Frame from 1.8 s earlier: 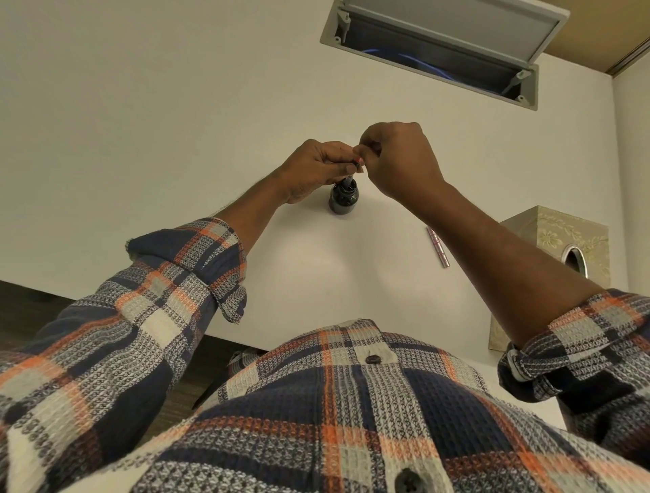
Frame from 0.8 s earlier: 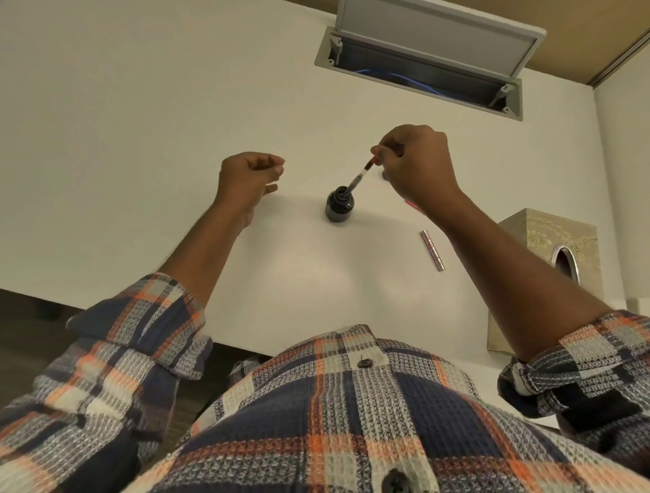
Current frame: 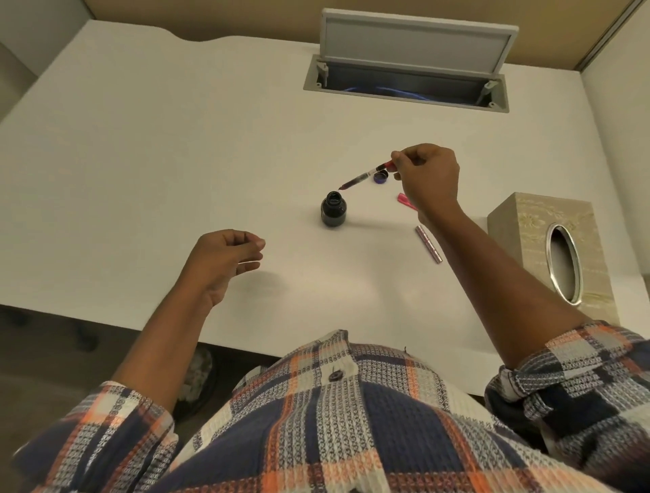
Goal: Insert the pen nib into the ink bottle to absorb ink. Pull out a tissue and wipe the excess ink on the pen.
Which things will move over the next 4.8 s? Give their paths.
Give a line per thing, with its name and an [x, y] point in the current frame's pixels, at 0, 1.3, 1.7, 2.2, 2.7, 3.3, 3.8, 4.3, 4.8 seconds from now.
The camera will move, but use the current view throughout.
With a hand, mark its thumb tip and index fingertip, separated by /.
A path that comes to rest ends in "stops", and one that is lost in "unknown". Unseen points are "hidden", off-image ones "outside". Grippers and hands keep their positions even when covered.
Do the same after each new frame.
fountain pen nib section with ink converter: [368, 174] [384, 156] [413, 165] [429, 186] [411, 189] [408, 196] [419, 211] [399, 217] [338, 229]
white tissue: hidden hidden hidden hidden hidden hidden [611, 235] [424, 217] [386, 221]
left hand: [263, 243]/[261, 243] [371, 153]/[378, 147] [401, 158]/[415, 152] [417, 179]/[429, 174] [398, 184]/[411, 179] [396, 188]/[404, 183] [407, 202]/[420, 198] [384, 206]/[399, 200] [322, 217]/[340, 212]
right hand: [398, 151]/[392, 160] [410, 179]/[394, 188] [473, 182]/[456, 195] [567, 277]/[551, 267] [563, 265]/[548, 267] [558, 250]/[550, 251] outside [425, 196]/[410, 198] [392, 207]/[390, 208]

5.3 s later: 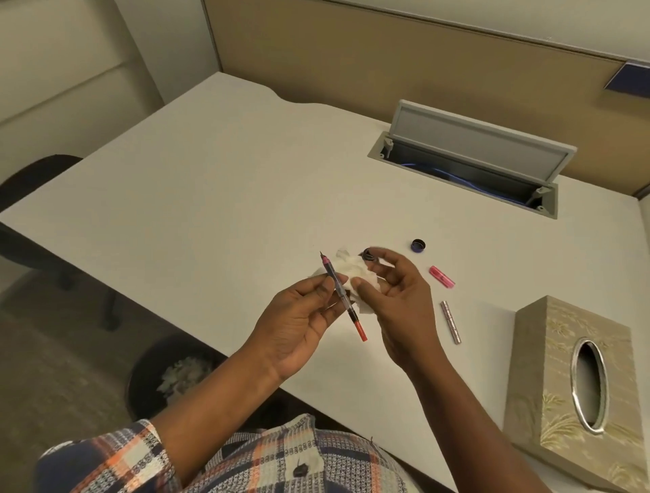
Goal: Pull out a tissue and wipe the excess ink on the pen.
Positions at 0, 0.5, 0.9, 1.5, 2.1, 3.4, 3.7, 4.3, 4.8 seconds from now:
fountain pen nib section with ink converter: [343, 295] [348, 300] [353, 313] [339, 326] [344, 324] [355, 329] [353, 326] [356, 329] [365, 344]
white tissue: [352, 272] [373, 270] [367, 275] [361, 262] [345, 269] [368, 288] [368, 288] [366, 293] [373, 302]
left hand: [334, 283]/[349, 274] [340, 286]/[355, 279] [343, 297]/[359, 295] [334, 308]/[348, 310] [338, 307]/[354, 311] [351, 314]/[366, 315] [349, 312]/[362, 314] [354, 314]/[367, 320] [365, 326]/[379, 333]
right hand: [357, 281]/[361, 257] [384, 273]/[386, 260] [374, 284]/[371, 274] [365, 276]/[361, 274] [354, 280]/[348, 281] [359, 295]/[360, 280] [359, 293]/[359, 281] [394, 283]/[368, 284] [380, 305]/[365, 298]

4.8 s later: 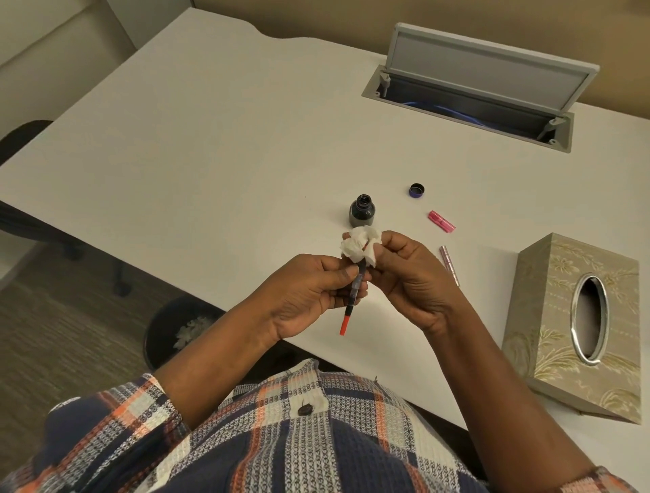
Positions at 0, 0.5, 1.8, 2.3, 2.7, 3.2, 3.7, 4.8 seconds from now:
fountain pen nib section with ink converter: [354, 289] [353, 297] [345, 302] [349, 305] [347, 306] [348, 308] [350, 305] [347, 301]
white tissue: [361, 246] [355, 252] [376, 255] [369, 259] [366, 263] [361, 266] [360, 267] [381, 255]
left hand: [355, 271]/[369, 278] [353, 277]/[366, 287] [345, 287]/[358, 294] [353, 289]/[366, 298] [351, 295]/[366, 302] [354, 298]/[366, 304] [353, 297]/[364, 302] [349, 286]/[360, 288]
right hand: [369, 248]/[353, 242] [363, 248]/[356, 233] [376, 259]/[381, 248] [370, 267]/[371, 253] [383, 249]/[376, 258] [370, 265]/[369, 255] [361, 259]/[354, 258] [385, 244]/[382, 242]

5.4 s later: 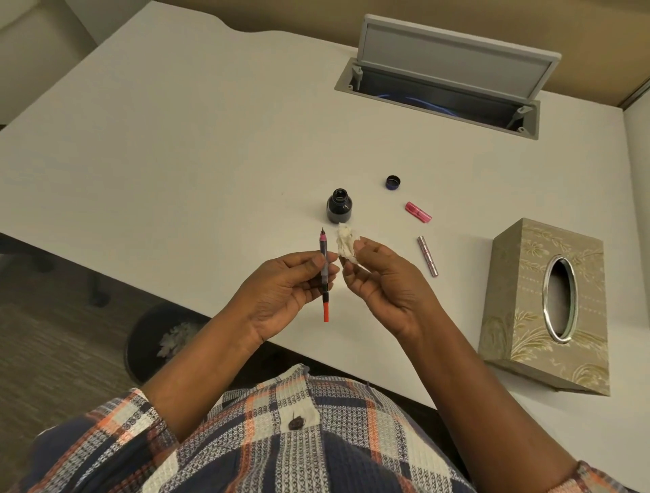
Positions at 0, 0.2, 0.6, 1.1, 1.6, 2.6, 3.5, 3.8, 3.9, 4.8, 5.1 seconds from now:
fountain pen nib section with ink converter: [325, 274] [326, 274] [328, 278] [327, 283] [322, 290] [324, 263] [327, 271] [324, 269] [325, 270] [330, 274] [328, 275]
white tissue: [346, 244] [350, 229] [344, 223] [340, 230] [331, 238] [338, 233] [343, 247] [340, 253] [339, 257] [339, 262] [339, 265]
left hand: [321, 260]/[335, 257] [323, 259]/[337, 258] [327, 262]/[339, 261] [326, 268]/[338, 265] [325, 273]/[334, 270] [317, 251]/[328, 245] [325, 256]/[344, 256] [329, 256]/[339, 253] [327, 256]/[340, 253] [325, 261]/[343, 259] [322, 261]/[341, 257]
right hand: [352, 245]/[349, 238] [357, 232]/[356, 223] [352, 228]/[355, 217] [346, 237]/[349, 230] [343, 247]/[342, 241] [343, 246]/[333, 241] [346, 257]/[332, 247] [341, 260]/[328, 249] [339, 261]/[327, 252] [334, 268]/[344, 256] [334, 269]/[332, 251]

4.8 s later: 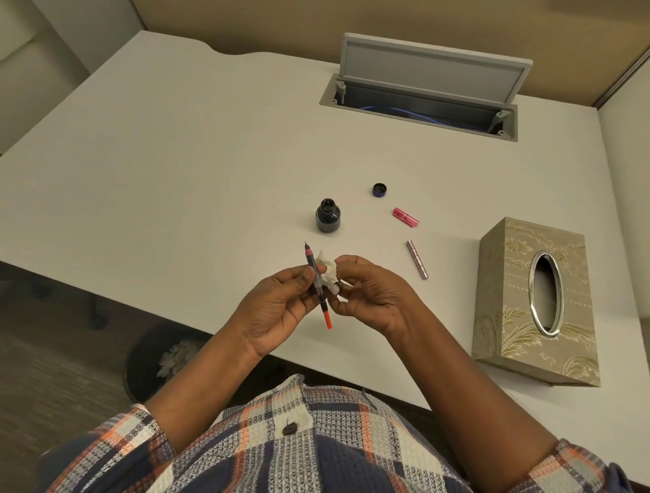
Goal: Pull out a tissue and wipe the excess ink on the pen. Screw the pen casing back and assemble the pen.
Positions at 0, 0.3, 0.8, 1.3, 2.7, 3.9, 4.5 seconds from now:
fountain pen nib section with ink converter: [319, 285] [317, 285] [300, 265] [272, 251] [251, 246] [246, 241] [252, 239]
metallic pink pen casing: [417, 260] [417, 260] [417, 260] [406, 259] [265, 267] [261, 267] [272, 269]
white tissue: [327, 272] [328, 275] [307, 251] [274, 237] [260, 237] [257, 233] [264, 233]
left hand: [313, 272]/[330, 269] [311, 272]/[328, 268] [293, 253]/[307, 244] [261, 235]/[274, 225] [248, 244]/[259, 234] [241, 242]/[252, 232] [250, 242]/[260, 231]
right hand: [323, 279]/[333, 266] [323, 280]/[321, 262] [400, 252]/[416, 246] [415, 264]/[412, 263] [283, 261]/[291, 259] [289, 263]/[285, 272] [303, 254]/[284, 283]

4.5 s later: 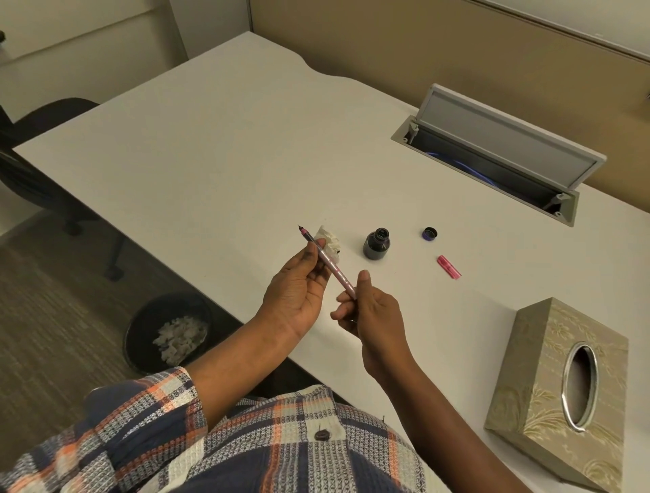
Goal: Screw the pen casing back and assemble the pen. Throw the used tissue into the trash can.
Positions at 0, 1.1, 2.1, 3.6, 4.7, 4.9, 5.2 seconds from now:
fountain pen nib section with ink converter: [317, 246] [318, 252] [325, 263] [350, 271] [351, 270] [347, 267] [347, 267]
metallic pink pen casing: [343, 281] [345, 286] [344, 287] [369, 287] [373, 287] [368, 285] [368, 285]
white tissue: [329, 243] [331, 248] [337, 257] [258, 238] [260, 242] [259, 240] [237, 240]
left hand: [315, 247]/[326, 241] [316, 254]/[328, 247] [321, 262]/[332, 256] [257, 245]/[246, 246] [259, 250]/[245, 253] [256, 247]/[242, 250] [236, 246]/[232, 247]
right hand: [362, 274]/[335, 295] [359, 278]/[336, 297] [352, 286]/[337, 296] [377, 297]/[376, 289] [375, 299]/[389, 286] [370, 287]/[382, 275] [273, 254]/[277, 247]

